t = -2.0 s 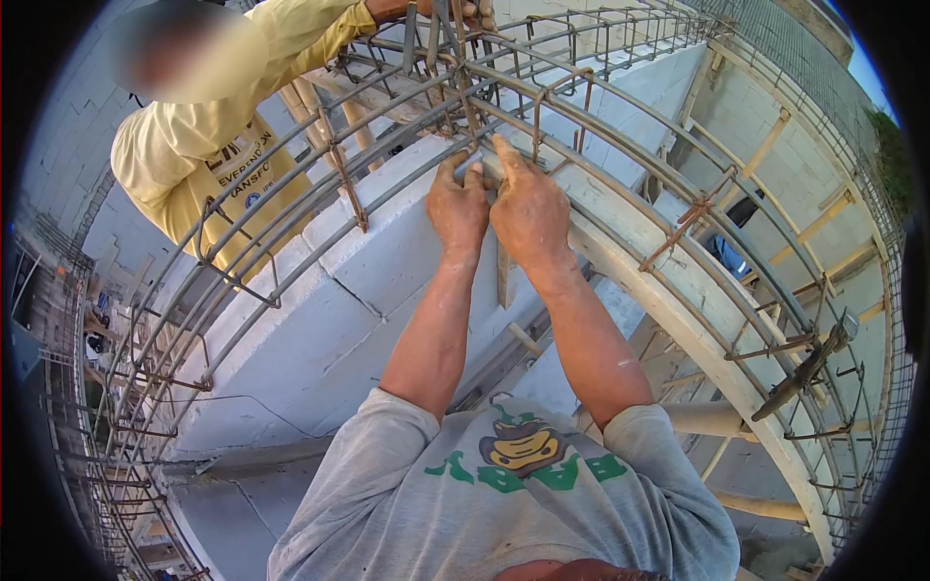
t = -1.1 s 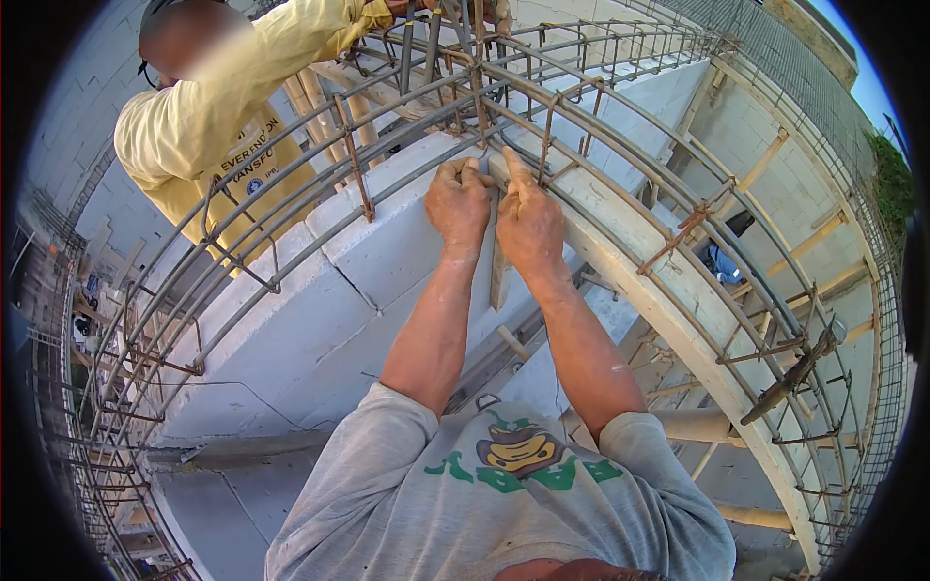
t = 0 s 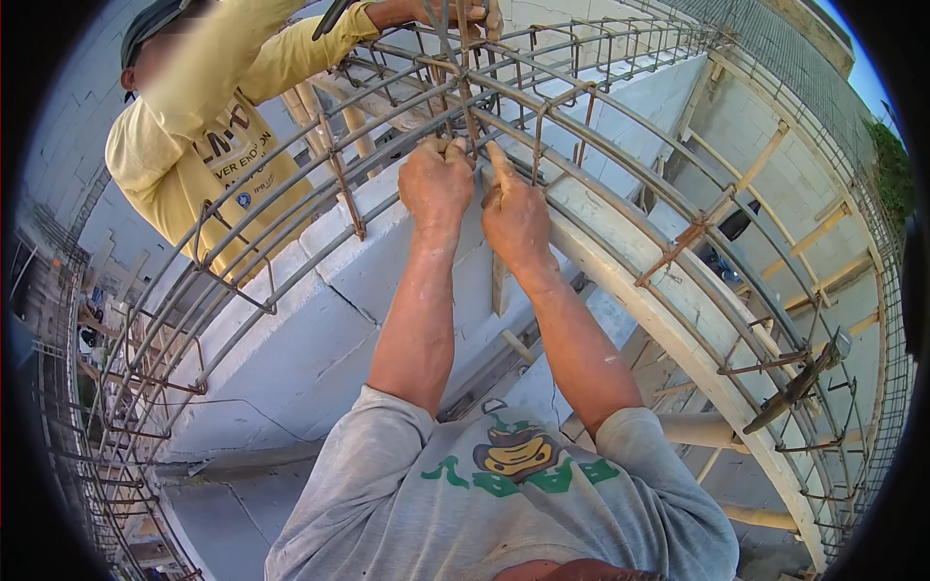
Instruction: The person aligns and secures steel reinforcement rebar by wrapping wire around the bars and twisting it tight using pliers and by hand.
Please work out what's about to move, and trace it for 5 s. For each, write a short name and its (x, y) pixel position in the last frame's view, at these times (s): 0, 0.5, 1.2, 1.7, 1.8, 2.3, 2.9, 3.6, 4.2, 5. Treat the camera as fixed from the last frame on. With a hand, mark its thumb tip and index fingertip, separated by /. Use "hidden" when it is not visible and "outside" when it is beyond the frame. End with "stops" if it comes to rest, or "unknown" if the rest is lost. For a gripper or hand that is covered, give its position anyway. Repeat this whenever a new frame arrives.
metal pincer pliers: (799, 383) (799, 383) (799, 383) (799, 383) (799, 383) (799, 383) (799, 383) (799, 383) (799, 383) (860, 445)
thin tie wire: (477, 151) (474, 150) (480, 160) (481, 173) (482, 175) (482, 179) (495, 198) (485, 241) (478, 161) (471, 179)
left hand: (456, 141)/(453, 155) (463, 137)/(451, 140) (474, 163)/(466, 161) (465, 163)/(463, 163) (472, 165)/(467, 162) (466, 179)/(468, 172) (473, 173)/(492, 175) (475, 158)/(486, 185) (483, 165)/(476, 176) (471, 184)/(468, 172)
right hand: (497, 186)/(493, 148) (494, 182)/(490, 146) (504, 209)/(499, 173) (498, 233)/(490, 194) (494, 238)/(486, 198) (499, 234)/(494, 203) (524, 245)/(512, 215) (494, 281)/(486, 253) (606, 390)/(632, 356) unknown

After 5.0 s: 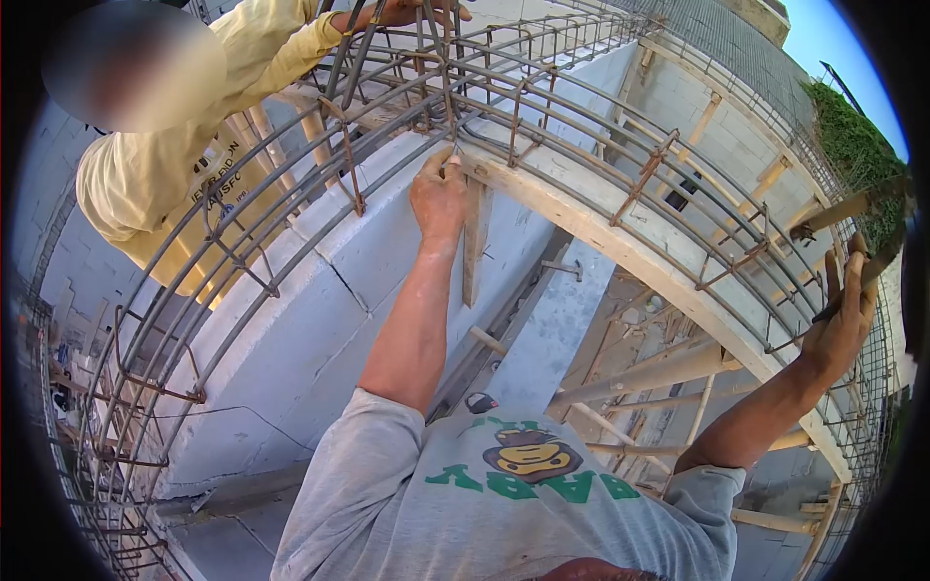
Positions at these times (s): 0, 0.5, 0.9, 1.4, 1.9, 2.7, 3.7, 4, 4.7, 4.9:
metal pincer pliers: (840, 298) (534, 251) (488, 220) (487, 209) (491, 209) (461, 225) (470, 214) (460, 225) (465, 222) (475, 215)
thin tie wire: (455, 154) (456, 161) (457, 160) (457, 174) (464, 174) hidden hidden hidden (471, 325) (469, 325)
left hand: (456, 157)/(450, 150) (451, 176)/(447, 160) (448, 186)/(450, 167) (458, 191)/(456, 174) (467, 179)/(459, 183) (474, 176)/(455, 185) (477, 156)/(484, 187) (484, 182)/(442, 199) (496, 180)/(448, 201) (483, 158)/(482, 192)
right hand: (859, 261)/(854, 245) (530, 269)/(518, 282) (479, 239)/(475, 231) (484, 213)/(484, 218) (495, 195)/(488, 221) (469, 234)/(450, 259) (486, 237)/(459, 259) (458, 252)/(444, 264) (465, 266)/(449, 267) (497, 254)/(470, 258)

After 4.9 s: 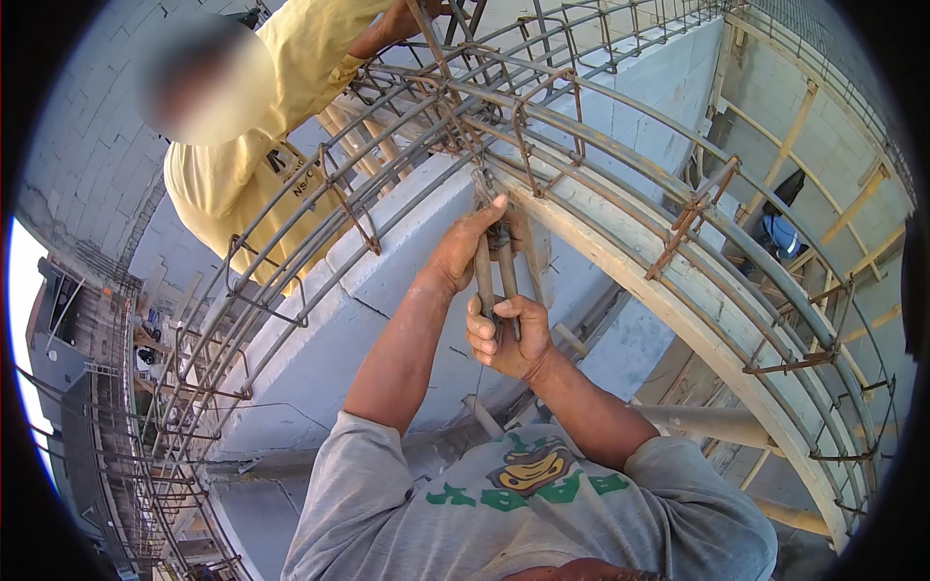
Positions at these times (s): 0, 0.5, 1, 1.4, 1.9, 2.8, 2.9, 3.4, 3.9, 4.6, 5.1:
left hand: (497, 191)/(508, 224) (521, 211)/(484, 228) (514, 210)/(480, 229) (497, 191)/(519, 217) (521, 207)/(472, 222) (499, 189)/(504, 214) (494, 184)/(519, 208) (512, 195)/(495, 229) (489, 187)/(519, 216) (496, 194)/(496, 229) (506, 190)/(506, 231)
right hand: (507, 304)/(474, 308) (481, 293)/(468, 300) (461, 300)/(462, 303) (513, 277)/(484, 302) (471, 291)/(461, 303) (502, 281)/(485, 301) (510, 277)/(488, 301) (477, 304)/(481, 306) (501, 275)/(478, 304) (474, 286)/(470, 300) (481, 297)/(487, 300)

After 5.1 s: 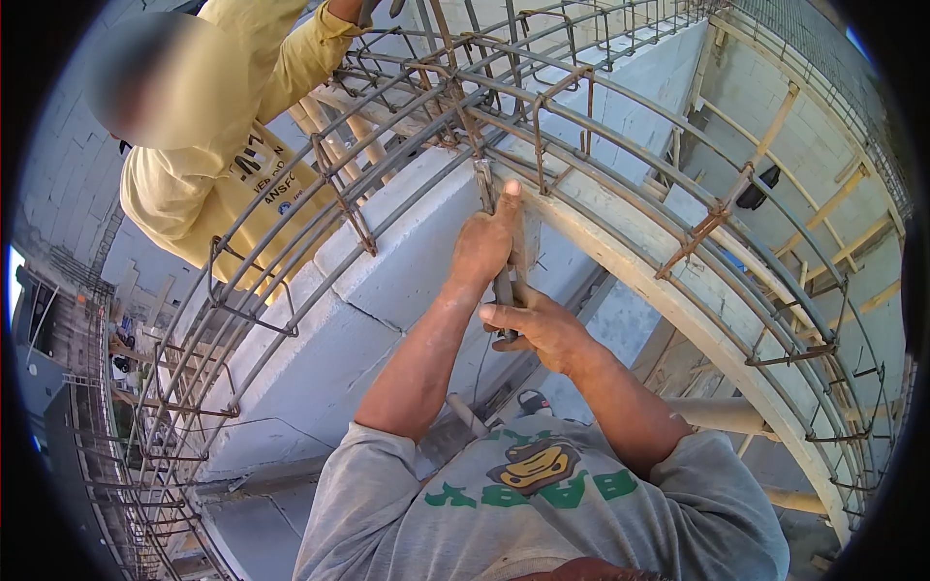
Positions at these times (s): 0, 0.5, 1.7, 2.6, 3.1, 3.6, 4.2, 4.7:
metal pincer pliers: (498, 254) (496, 246) (488, 255) (584, 325) hidden (856, 386) (817, 378) hidden
thin tie wire: (481, 370) (495, 370) (451, 349) (456, 300) (488, 296) (512, 310) (469, 284) (388, 291)
left hand: (511, 188)/(505, 230) (507, 200)/(492, 220) (485, 210)/(474, 229) (462, 285)/(462, 277) (499, 284)/(501, 275) (524, 291)/(525, 285) (477, 279)/(482, 276) (390, 311)/(394, 305)
right hand: (489, 299)/(490, 302) (480, 283)/(477, 303) (469, 293)/(471, 290) (549, 339)/(557, 312) unknown

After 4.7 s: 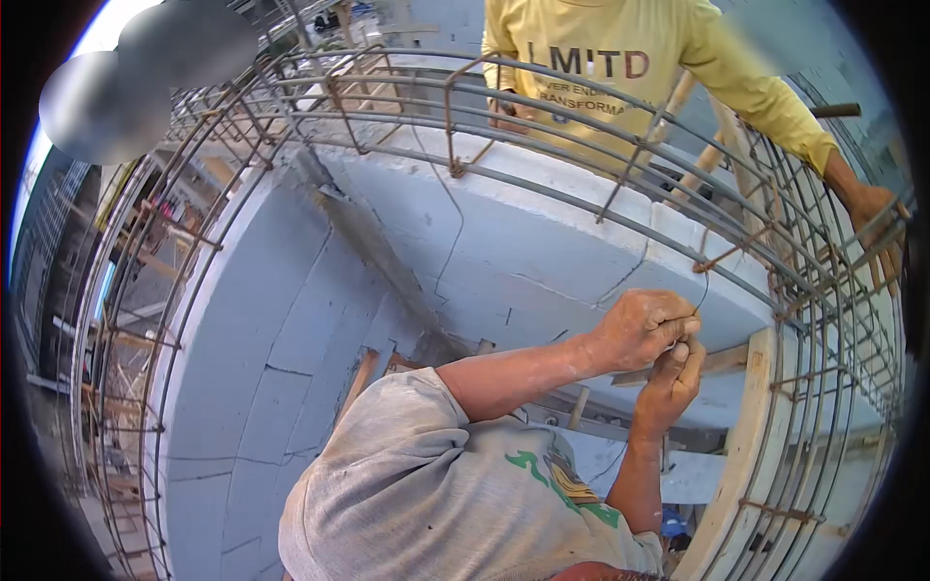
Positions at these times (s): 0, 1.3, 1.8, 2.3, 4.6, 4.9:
thin tie wire: (695, 312) (372, 315) (477, 328) (536, 348) (606, 406) (661, 404)
left hand: (692, 328)/(688, 324) (365, 299)/(375, 290) (469, 306)/(471, 310) (533, 323)/(538, 336) (726, 444)/(746, 437) (739, 487)/(772, 463)
right hand: (684, 346)/(673, 332) (369, 316)/(373, 292) (491, 342)/(485, 329) (549, 365)/(543, 356) (599, 414)/(601, 411) (655, 412)/(653, 407)

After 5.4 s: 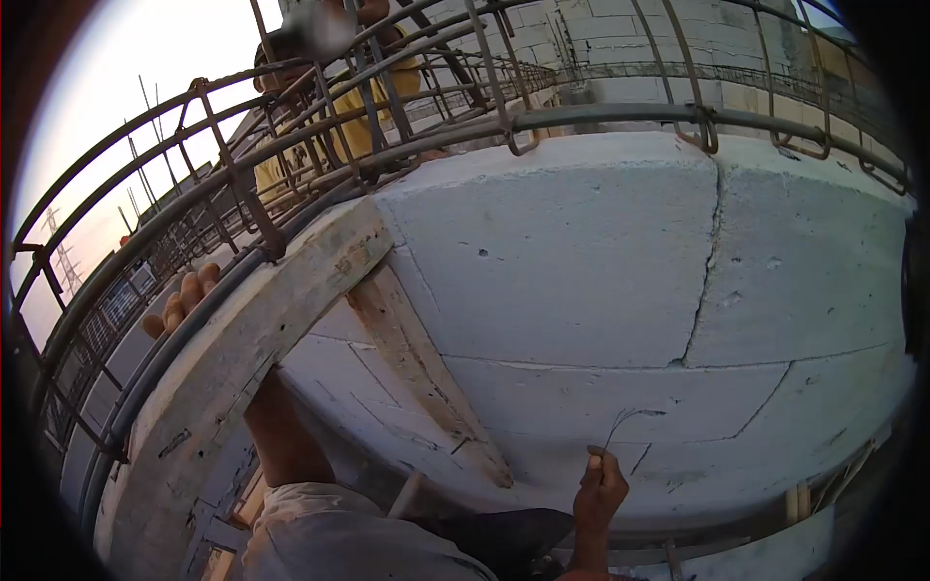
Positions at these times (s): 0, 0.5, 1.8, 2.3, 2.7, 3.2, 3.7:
thin tie wire: (618, 426) (585, 408) hidden hidden hidden hidden hidden
bent steel rebar: (375, 109) (375, 109) hidden (375, 69) (376, 73) (375, 79) (387, 83)
left hand: (150, 320)/(169, 327) (163, 319)/(164, 308) unknown
right hand: (595, 459)/(589, 458) (612, 440)/(601, 431) unknown

